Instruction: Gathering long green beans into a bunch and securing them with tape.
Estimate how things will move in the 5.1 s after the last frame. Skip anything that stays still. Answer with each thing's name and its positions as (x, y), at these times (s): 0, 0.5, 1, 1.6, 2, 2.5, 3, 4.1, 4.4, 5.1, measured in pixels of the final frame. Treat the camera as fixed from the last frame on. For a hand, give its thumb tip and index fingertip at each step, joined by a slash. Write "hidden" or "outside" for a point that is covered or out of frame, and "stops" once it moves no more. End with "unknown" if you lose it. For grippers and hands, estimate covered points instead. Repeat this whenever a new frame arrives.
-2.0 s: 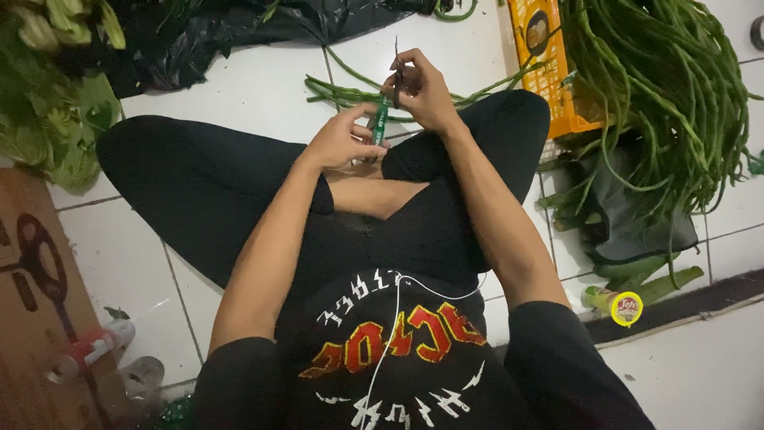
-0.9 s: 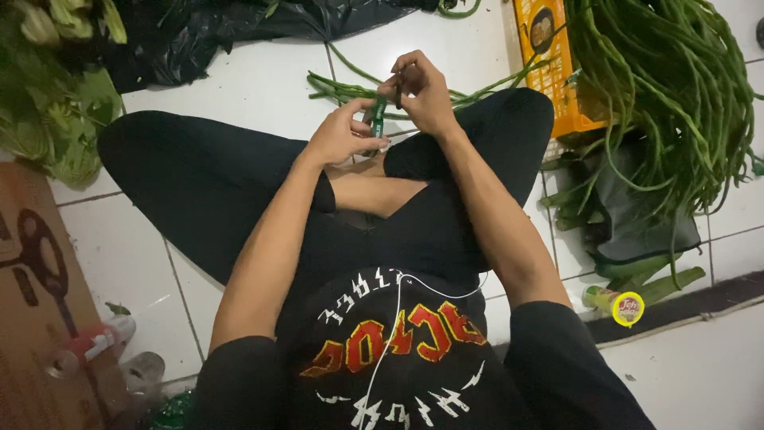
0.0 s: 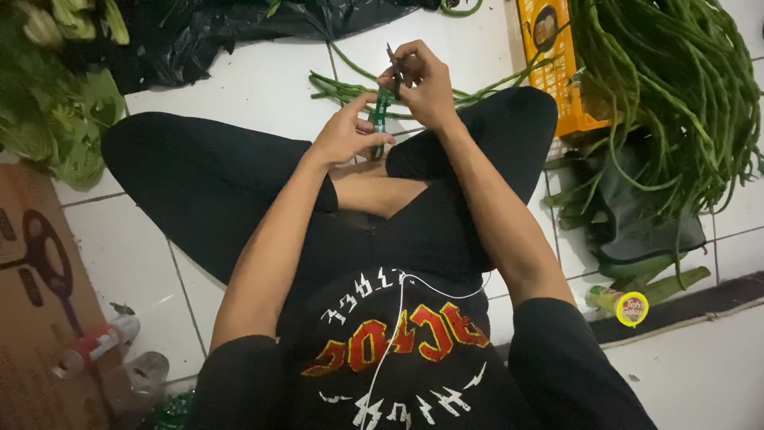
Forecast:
roll of green tape: (380, 133) (373, 131) (369, 121) (371, 128) (368, 131) (368, 135) (372, 144) (341, 122) (319, 115) (267, 99)
red and black scissors: (395, 69) (408, 39) (419, 99) (394, 102) (450, 59) (486, 54) stops
short strip of green tape: hidden hidden hidden hidden (365, 80) (366, 84) (378, 95) (406, 67) (389, 21) (362, 34)
left hand: (389, 142)/(378, 97) (387, 134)/(374, 98) (384, 125)/(371, 86) (383, 129)/(368, 81) (382, 133)/(365, 81) (382, 139)/(365, 84) (384, 146)/(377, 97) (345, 147)/(352, 94) (278, 112)/(283, 101) (356, 83)/(360, 87)
right hand: (379, 81)/(393, 62) (397, 66)/(408, 41) (441, 123)/(431, 88) (419, 122)/(417, 90) (451, 79)/(464, 63) (485, 67)/(495, 69) (380, 95)/(387, 50) (415, 55)/(447, 19) (376, 83)/(402, 13) (367, 109)/(377, 27)

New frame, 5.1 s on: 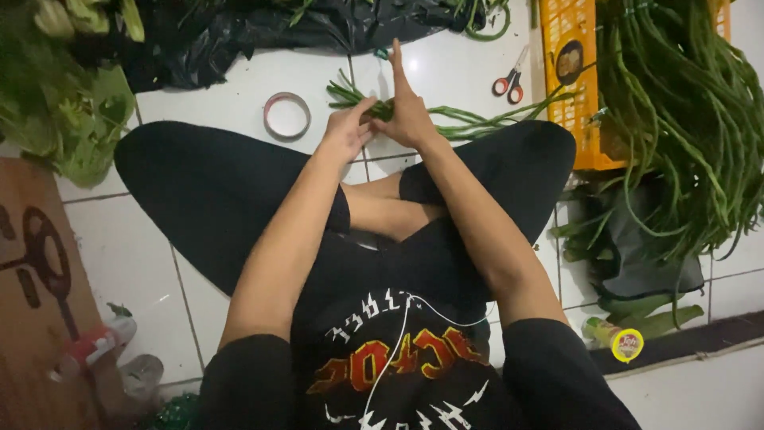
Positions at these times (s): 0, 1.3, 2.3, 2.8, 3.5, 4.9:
small bunch of long green beans: (427, 119) (440, 130) (431, 136) (428, 147) (409, 149) (407, 145)
short strip of green tape: (381, 54) (367, 78) hidden hidden (364, 101) (336, 99)
left hand: (370, 100)/(374, 104) (406, 134)/(390, 127) (352, 87)/(362, 129) (306, 74)/(326, 117) (288, 69)/(311, 106) (295, 70)/(313, 105)
right hand: (379, 126)/(396, 48) (386, 132)/(370, 80) (374, 142)/(368, 134) (375, 146)/(358, 112) (366, 119)/(370, 74) (331, 118)/(365, 50)

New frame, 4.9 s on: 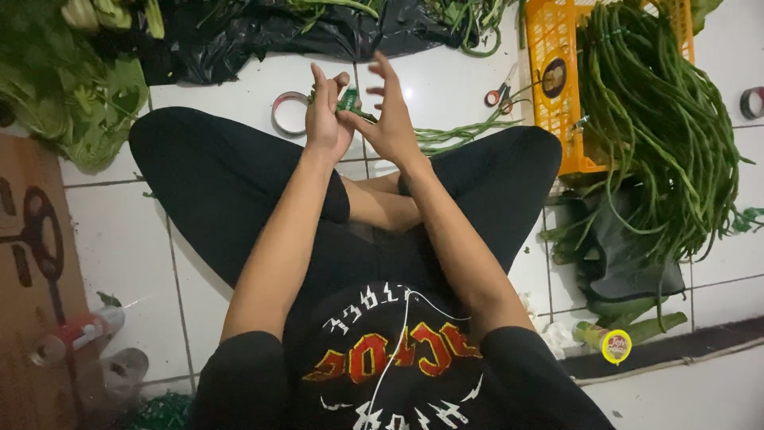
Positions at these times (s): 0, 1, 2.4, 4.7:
short strip of green tape: (347, 100) (348, 106) (375, 92) hidden
left hand: (311, 70)/(325, 105) (345, 75)/(356, 105) (372, 94)/(366, 99) (364, 136)/(369, 115)
right hand: (341, 118)/(377, 55) (354, 116)/(368, 130) (382, 92)/(377, 117) (738, 89)/(747, 81)

